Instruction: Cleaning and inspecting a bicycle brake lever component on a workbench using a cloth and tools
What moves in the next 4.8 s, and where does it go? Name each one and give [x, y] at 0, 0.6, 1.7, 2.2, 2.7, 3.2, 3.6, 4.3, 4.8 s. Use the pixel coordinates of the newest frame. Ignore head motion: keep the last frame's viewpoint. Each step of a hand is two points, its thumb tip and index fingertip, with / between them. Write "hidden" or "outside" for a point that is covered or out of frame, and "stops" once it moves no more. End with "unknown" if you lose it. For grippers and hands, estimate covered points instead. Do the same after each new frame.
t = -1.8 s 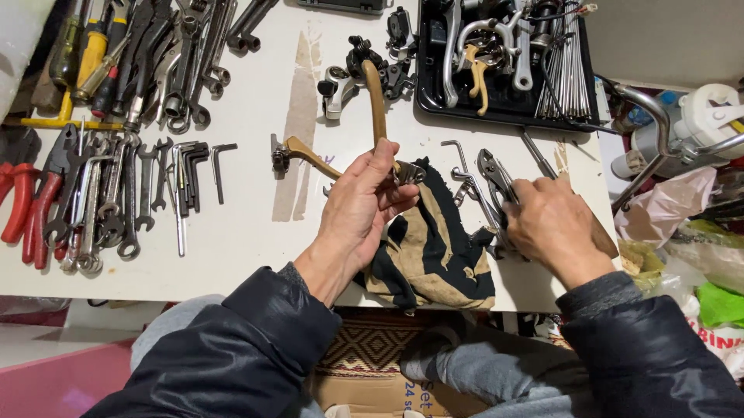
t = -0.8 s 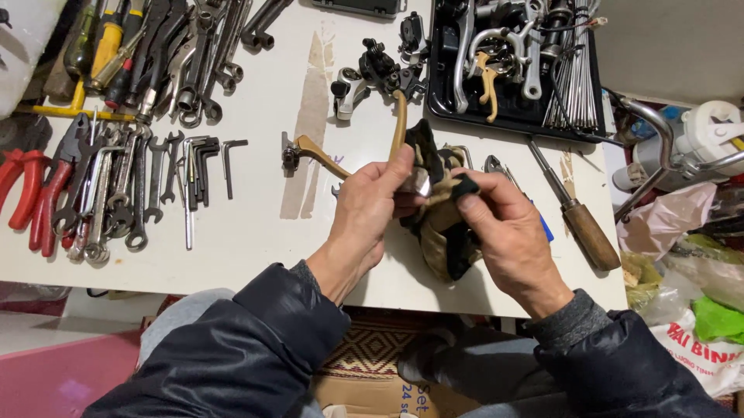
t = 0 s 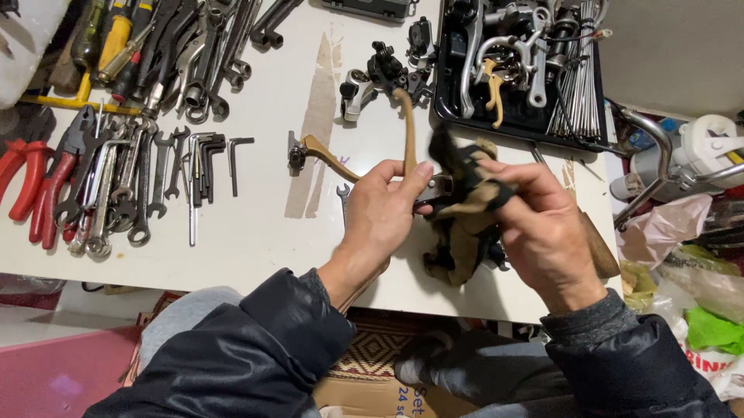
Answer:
tan bicycle brake lever with metal clamp: [412, 163] [436, 175] [424, 170] [429, 177] [424, 168] [437, 192] [421, 181] [434, 189] [442, 187]
tan and black cloth: [465, 215] [464, 234] [452, 235] [462, 236] [474, 212] [465, 234] [482, 204] [452, 234] [469, 230]
left hand: [430, 164]/[428, 179] [451, 184]/[439, 203] [434, 179]/[429, 192] [469, 221]/[450, 185] [430, 163]/[423, 182] [450, 201]/[449, 202] [431, 194]/[433, 189] [443, 204]/[441, 186] [453, 203]/[454, 189]
right hand: [494, 200]/[497, 179] [474, 182]/[480, 161] [459, 223]/[459, 192] [473, 198]/[483, 186] [516, 171]/[512, 148] [488, 188]/[489, 171] [516, 174]/[534, 142] [466, 205]/[460, 164] [508, 159]/[488, 169]

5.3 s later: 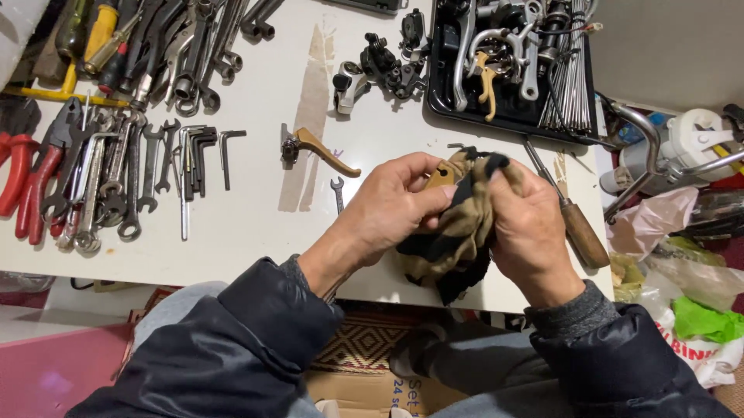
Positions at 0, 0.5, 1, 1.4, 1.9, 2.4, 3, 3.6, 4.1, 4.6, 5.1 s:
tan bicycle brake lever with metal clamp: [442, 178] [429, 177] [434, 179] [441, 201] [439, 208] [434, 210] [437, 203] [440, 209] [435, 199] [442, 206] [447, 183]
tan and black cloth: [459, 226] [448, 224] [475, 214] [471, 229] [468, 220] [462, 206] [471, 196] [458, 196] [473, 211] [479, 208] [477, 204]
left hand: [454, 196]/[457, 178] [440, 129]/[441, 171] [442, 141]/[442, 170] [479, 215]/[451, 170] [470, 242]/[464, 201] [447, 224]/[442, 200] [450, 232]/[444, 164] [439, 221]/[440, 169] [455, 218]/[443, 165] [480, 234]/[459, 173] [457, 195]/[472, 200]
right hand: [485, 168]/[471, 174] [465, 206]/[454, 152] [515, 162]/[495, 140] [485, 191]/[479, 165] [466, 209]/[458, 171] [467, 203]/[458, 166] [467, 162]/[475, 138] [445, 185]/[451, 170] [468, 194]/[476, 161] [464, 197]/[475, 167] [460, 199]/[479, 170]

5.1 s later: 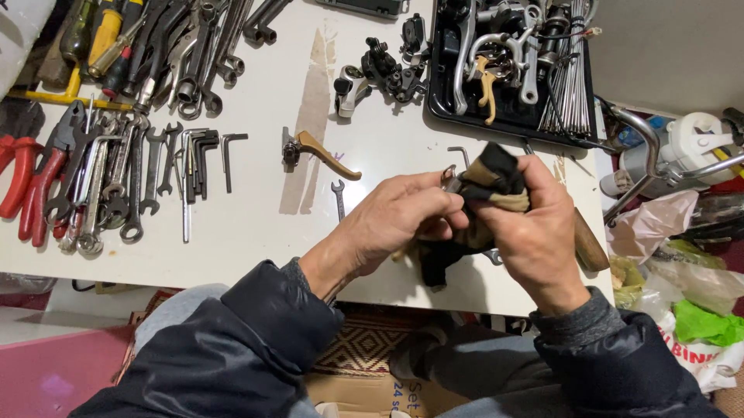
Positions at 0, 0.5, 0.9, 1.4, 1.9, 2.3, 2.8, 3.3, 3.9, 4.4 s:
tan bicycle brake lever with metal clamp: [446, 188] [430, 218] [411, 198] [418, 208] [433, 203] [406, 201] [423, 211] [430, 213] [425, 218] [417, 209]
tan and black cloth: [477, 209] [477, 202] [471, 213] [456, 226] [461, 237] [475, 201] [459, 227] [457, 239] [455, 236] [451, 196]
left hand: [456, 201]/[471, 205] [448, 176]/[459, 199] [411, 158]/[428, 181] [425, 165]/[430, 197] [432, 168]/[444, 194] [403, 163]/[422, 188] [421, 176]/[434, 201] [425, 181]/[437, 205] [423, 183]/[439, 201] [408, 169]/[431, 196]
right hand: [460, 204]/[478, 175] [473, 203]/[475, 185] [497, 160]/[496, 157] [446, 210]/[448, 182] [455, 214]/[463, 184] [506, 182]/[511, 167] [461, 213]/[465, 181] [463, 224]/[467, 193] [459, 225]/[465, 197] [477, 216]/[466, 194]

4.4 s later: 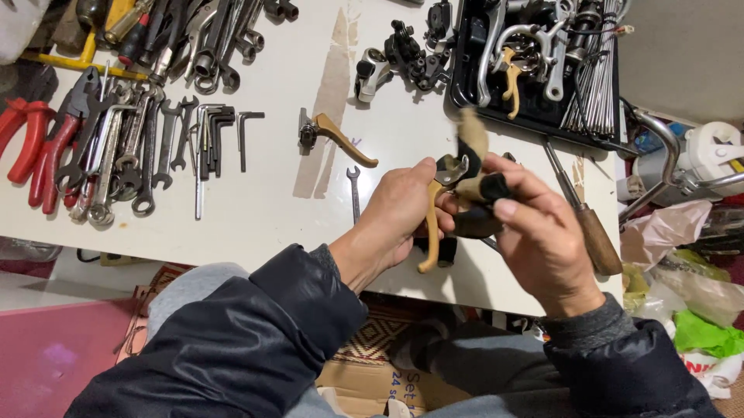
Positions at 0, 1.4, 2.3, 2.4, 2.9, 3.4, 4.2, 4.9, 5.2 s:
tan bicycle brake lever with metal clamp: [435, 200] hidden [456, 178] [460, 181] [397, 177] [415, 157] [429, 176] [443, 175] [445, 172]
tan and black cloth: [474, 188] [482, 218] [464, 225] [464, 228] [450, 227] [458, 222] [479, 188] [496, 190] [501, 172]
left hand: [429, 158]/[450, 187] [481, 191]/[459, 194] [458, 163]/[461, 155] [460, 175]/[464, 169] [394, 158]/[378, 120] [405, 151]/[391, 155] [446, 184]/[422, 155] [458, 179]/[442, 165] [462, 183]/[434, 157]
right hand: [501, 210]/[490, 187] [484, 192]/[489, 168] [457, 218]/[461, 188] [463, 233]/[467, 193] [447, 243]/[452, 202] [444, 224]/[456, 204] [457, 182]/[482, 165] [460, 186]/[480, 154] [511, 160]/[502, 170]

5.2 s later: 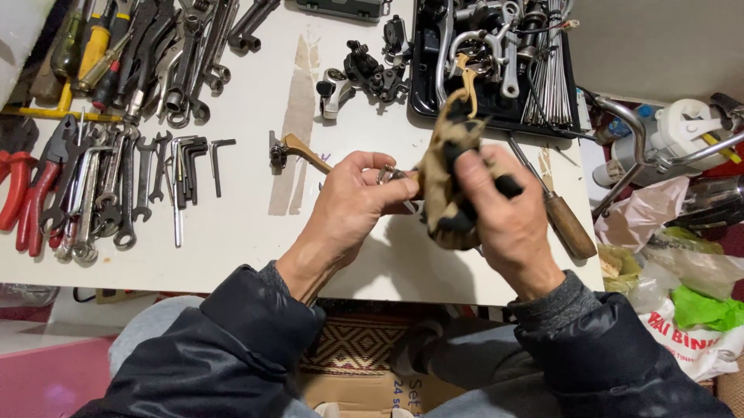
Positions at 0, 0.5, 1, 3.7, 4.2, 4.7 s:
tan bicycle brake lever with metal clamp: [405, 178] [411, 173] [404, 166] [424, 169] [432, 174] [422, 171]
tan and black cloth: [453, 172] [449, 176] [440, 175] hidden [464, 160] [458, 155]
left hand: [420, 186]/[395, 164] [421, 176]/[413, 145] [421, 168]/[412, 141] [425, 155]/[426, 142] [429, 162]/[423, 144] [421, 156]/[427, 139]
right hand: [459, 160]/[455, 170] [433, 180]/[437, 165] [436, 178]/[432, 154] unknown

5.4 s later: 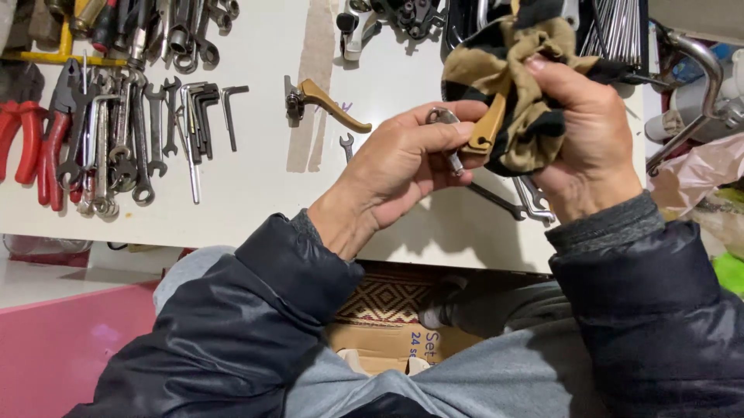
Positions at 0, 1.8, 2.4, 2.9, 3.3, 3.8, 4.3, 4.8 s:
tan bicycle brake lever with metal clamp: [487, 125] [455, 122] [460, 133] [471, 154] [465, 130] [449, 127] [436, 114] [428, 131]
tan and black cloth: [525, 95] hidden [519, 145] [515, 131] [509, 115] [509, 134] [511, 110] [466, 124]
left hand: [470, 133]/[483, 114] [446, 138]/[446, 138] [431, 152]/[439, 149] [468, 155]/[469, 152] [460, 133]/[461, 116] [468, 141]/[468, 135] [427, 73]/[456, 129] [416, 67]/[463, 138]

